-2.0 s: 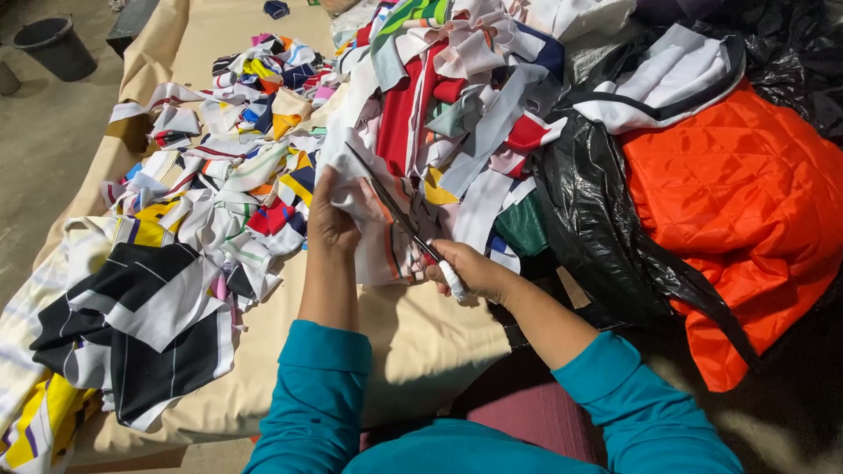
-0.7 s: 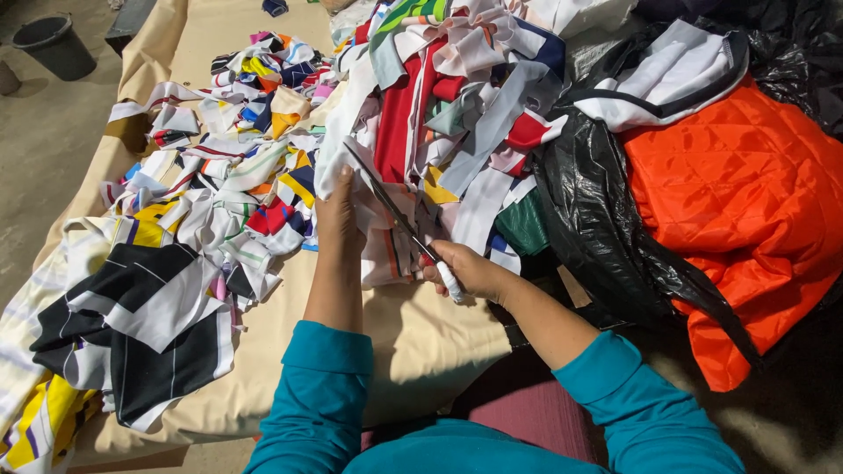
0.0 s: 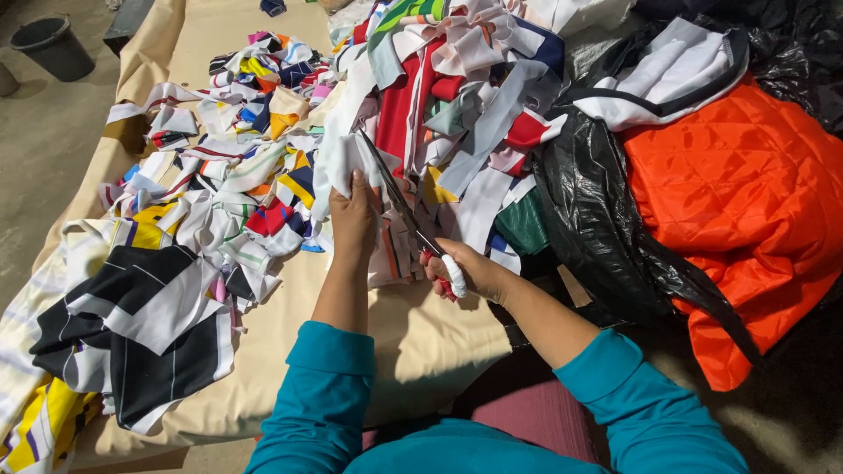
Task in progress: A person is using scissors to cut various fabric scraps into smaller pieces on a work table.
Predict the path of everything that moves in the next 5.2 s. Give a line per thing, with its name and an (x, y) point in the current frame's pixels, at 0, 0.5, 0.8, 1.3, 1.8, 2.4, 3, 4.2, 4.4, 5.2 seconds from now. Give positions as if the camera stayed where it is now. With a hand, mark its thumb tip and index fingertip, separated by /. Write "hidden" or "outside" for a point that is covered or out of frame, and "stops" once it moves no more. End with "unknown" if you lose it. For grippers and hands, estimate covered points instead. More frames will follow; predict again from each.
scissors with red and white wrapped handles: (414, 224) (406, 232) (408, 233) (408, 231) (415, 220) (418, 218) (419, 215) (421, 212) (421, 212) (477, 254)
white fabric scrap: (346, 163) (337, 164) (341, 161) (341, 162) (348, 159) (352, 160) (356, 161) (360, 164) (363, 171) (400, 221)
left hand: (362, 169)/(371, 164) (344, 158)/(342, 159) (343, 172)/(343, 165) (337, 168)/(341, 159) (350, 168)/(352, 160) (356, 166)/(356, 156) (364, 171)/(365, 159) (373, 180)/(375, 168) (374, 183)/(376, 175) (403, 258)/(402, 200)
right hand: (421, 257)/(424, 269) (415, 272)/(425, 271) (418, 264)/(419, 274) (420, 260)/(421, 274) (427, 249)/(430, 264) (426, 249)/(430, 260) (426, 247)/(432, 257) (425, 246)/(429, 254) (427, 245)/(430, 254) (478, 295)/(492, 276)

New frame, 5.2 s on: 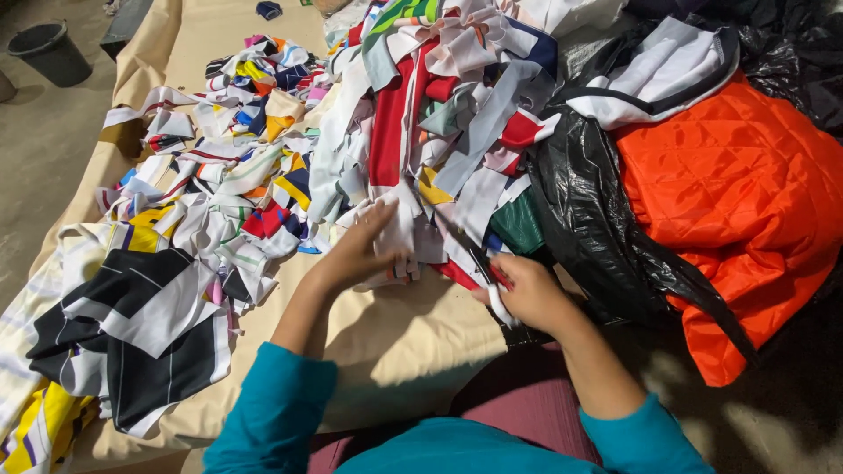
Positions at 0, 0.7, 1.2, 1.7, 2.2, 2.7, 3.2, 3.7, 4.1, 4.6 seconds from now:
scissors with red and white wrapped handles: (474, 253) (457, 303) (457, 307) (449, 305) (449, 304) (460, 300) stops
white fabric scrap: (398, 221) (316, 178) outside (480, 44) stops
pale pink fabric strip with orange stripe: (391, 269) (391, 269) (391, 269) (393, 227) (380, 221) (467, 259) (405, 371) (497, 194) (575, 46) (575, 46)
black pinstriped fabric with white edges: (137, 333) (137, 333) (137, 333) (137, 333) (137, 333) (137, 333) (137, 333) (159, 322) (174, 255) (413, 229)
left hand: (401, 258)/(399, 200) (320, 174)/(318, 164) outside (377, 237)/(391, 214) (346, 193)/(351, 205) (443, 240)/(453, 263) (326, 326)/(338, 326) (188, 265)/(167, 243) (104, 189)/(116, 157) (329, 134)/(345, 96)
right hand: (475, 293)/(489, 275) (510, 341)/(498, 313) (508, 348)/(497, 325) (500, 341)/(473, 323) (509, 326)/(501, 307) (443, 323)/(457, 273) (469, 400)/(443, 406) unknown

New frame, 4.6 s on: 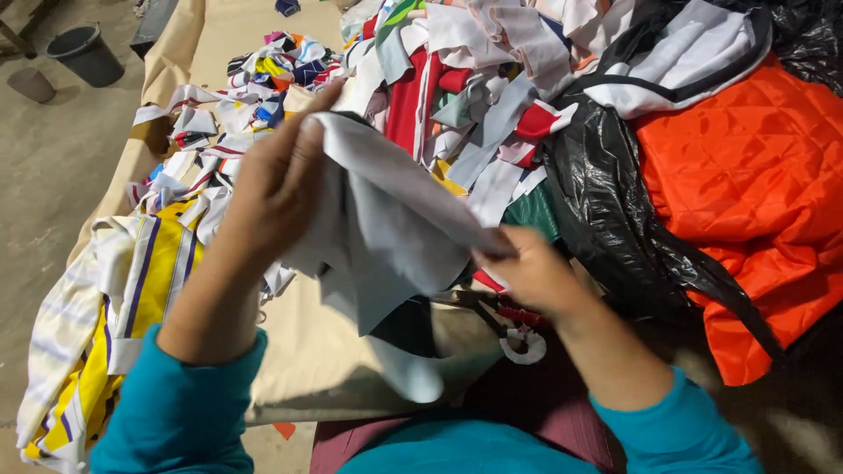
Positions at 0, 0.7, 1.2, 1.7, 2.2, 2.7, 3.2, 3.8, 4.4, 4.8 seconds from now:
black pinstriped fabric with white edges: (382, 230) (410, 189) (314, 177) (399, 239) (393, 250) (389, 239) (312, 206) (321, 213) (346, 232) (394, 241)
left hand: (321, 130)/(340, 90) (264, 147)/(288, 126) (152, 126)/(164, 95) (382, 193)/(374, 147) (427, 228)/(427, 255) (385, 243)/(387, 252) (233, 88)/(271, 68) (253, 58)/(275, 21) (240, 192)/(280, 170) (410, 264)/(415, 184)
right hand: (481, 265)/(462, 245) (575, 136)/(569, 133) (547, 183)/(539, 190) (509, 170)/(509, 175) (570, 150)/(533, 138) (572, 118)/(542, 116) (435, 328)/(407, 327) (429, 261)/(421, 249) (458, 219)/(444, 207) (469, 181)/(449, 177)

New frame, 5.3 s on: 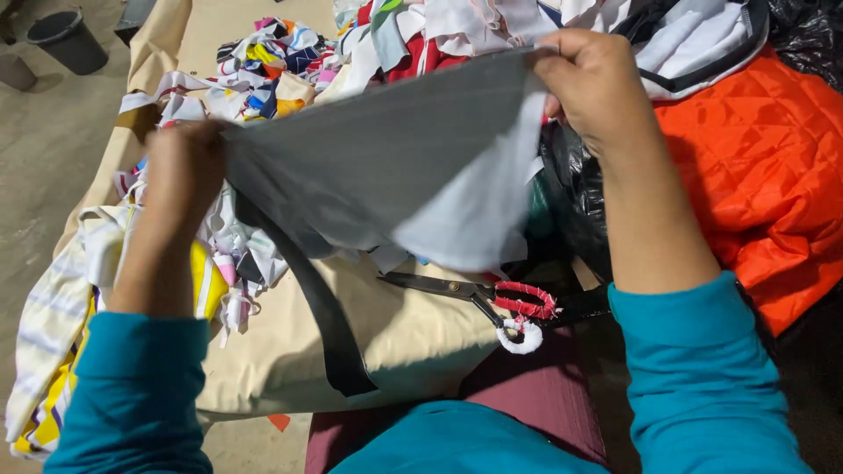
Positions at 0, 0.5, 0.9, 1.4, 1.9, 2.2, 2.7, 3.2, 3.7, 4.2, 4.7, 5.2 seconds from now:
black pinstriped fabric with white edges: (395, 165) (335, 149) (339, 211) (400, 248) (415, 222) (327, 222) (298, 224) (344, 230) (347, 216) (321, 218) (332, 208) (336, 175)
left hand: (215, 145)/(237, 129) (184, 119)/(211, 98) (271, 119)/(287, 129) (396, 179)/(406, 178) (364, 203)/(373, 179) (218, 153)/(179, 90) (271, 26)/(286, 28) (357, 160)/(366, 155) (337, 253)/(340, 249) (258, 134)/(275, 130) (261, 94)/(278, 92) (226, 64)/(237, 64)
right hand: (538, 60)/(523, 62) (516, 103)/(487, 76) (422, 178)/(414, 150) (409, 215)/(396, 170) (425, 161)/(427, 120) (371, 286)/(358, 258) (372, 409)/(350, 384) (426, 276)/(414, 269) (399, 258)/(374, 247) (391, 236)/(378, 194) (378, 240)/(378, 239) (445, 108)/(412, 81)

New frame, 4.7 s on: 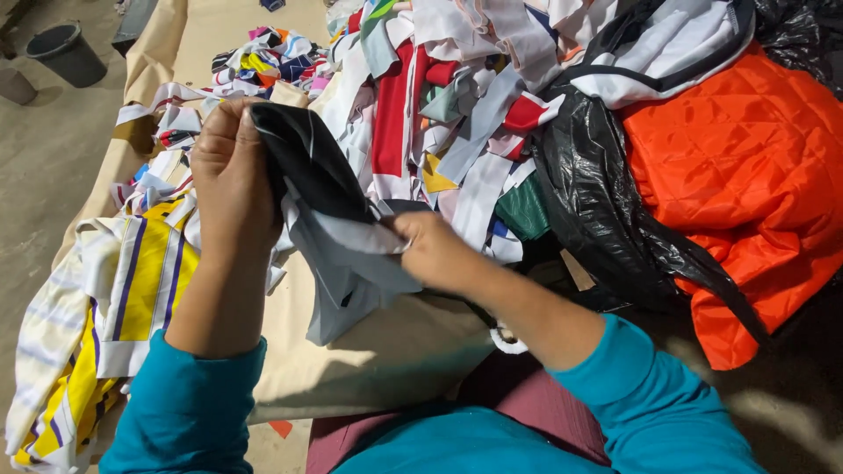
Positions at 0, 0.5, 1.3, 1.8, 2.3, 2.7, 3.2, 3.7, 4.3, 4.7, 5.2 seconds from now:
black pinstriped fabric with white edges: (329, 217) (334, 183) (328, 222) (332, 224) (338, 227) (337, 230) (338, 227) (337, 230) (321, 253) (337, 205) (364, 160)
left hand: (256, 106)/(273, 103) (221, 75)/(232, 75) (386, 208)/(405, 201) (392, 215)/(407, 220) (411, 233)/(421, 241) (416, 234)/(419, 247) (430, 237)/(418, 266) (407, 235)/(404, 245) (238, 201)/(270, 196) (219, 111)/(252, 111) (203, 64)/(214, 84)
right hand: (376, 247)/(376, 247) (441, 114)/(408, 88) (432, 182)/(414, 171) (472, 203)/(456, 191) (476, 215)/(459, 208) (485, 285)/(477, 264) (505, 333)/(501, 295) (506, 329)/(504, 296) (400, 300)/(394, 261) (471, 212)/(458, 196) (541, 118)/(529, 102)

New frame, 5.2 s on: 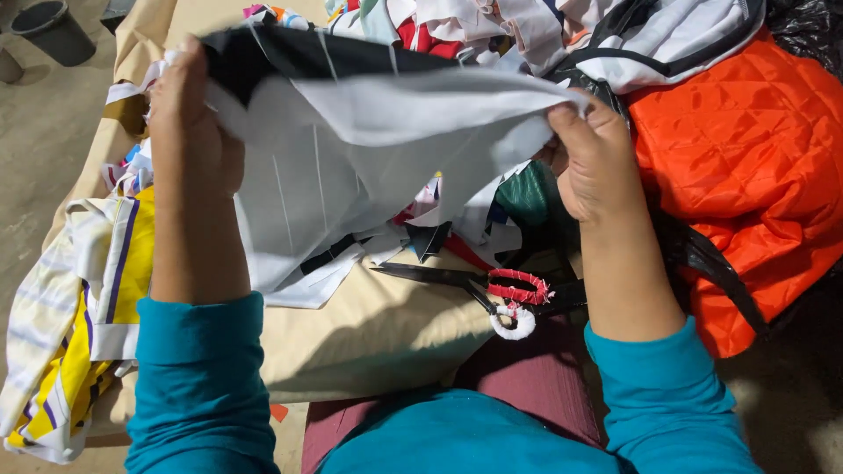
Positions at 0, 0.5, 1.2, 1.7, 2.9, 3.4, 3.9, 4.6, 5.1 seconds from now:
scissors with red and white wrapped handles: (456, 278) (456, 278) (456, 278) (456, 278) (456, 278) (456, 278) (456, 278) (478, 279) (525, 293)
black pinstriped fabric with white edges: (362, 145) (321, 224) (343, 235) (331, 171) (464, 202) (417, 110) (436, 213) (438, 174) (454, 225)
left hand: (194, 41)/(206, 62) (391, 233)/(383, 210) (304, 196)/(307, 196) (125, 102)/(125, 90) (390, 209)/(417, 199) (294, 93)/(268, 58) (395, 211)/(389, 218) (385, 61)/(395, 59) (415, 217)/(407, 233)
right hand: (545, 103)/(533, 88) (447, 198)/(431, 202) (378, 226)/(373, 189) (446, 161)/(424, 134) (477, 137)/(487, 153) (505, 67)/(486, 43) (497, 297)/(499, 277) (528, 313)/(534, 302) (583, 343)/(591, 337)

